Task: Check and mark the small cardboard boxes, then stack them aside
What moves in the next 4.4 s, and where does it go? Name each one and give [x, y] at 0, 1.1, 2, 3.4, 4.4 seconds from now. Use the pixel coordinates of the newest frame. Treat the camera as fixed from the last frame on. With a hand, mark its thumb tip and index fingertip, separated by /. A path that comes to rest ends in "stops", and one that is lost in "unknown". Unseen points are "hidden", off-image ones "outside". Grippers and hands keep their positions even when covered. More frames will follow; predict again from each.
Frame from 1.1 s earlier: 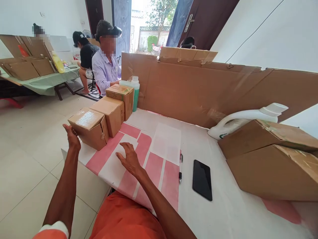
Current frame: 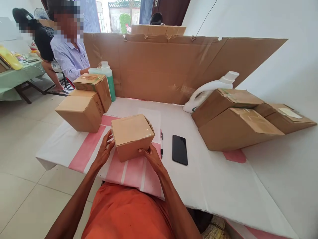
small brown cardboard box: [132, 137] [138, 134] [142, 128] [155, 153] [144, 149]
left hand: [114, 140]/[113, 131] [125, 131]/[125, 122] [134, 126]/[129, 117] [164, 136]/[162, 129] [145, 128]/[147, 124]
right hand: [139, 147]/[138, 138] [150, 154]/[146, 146] [146, 139]/[135, 138] [171, 138]/[166, 133] [167, 140]/[162, 138]

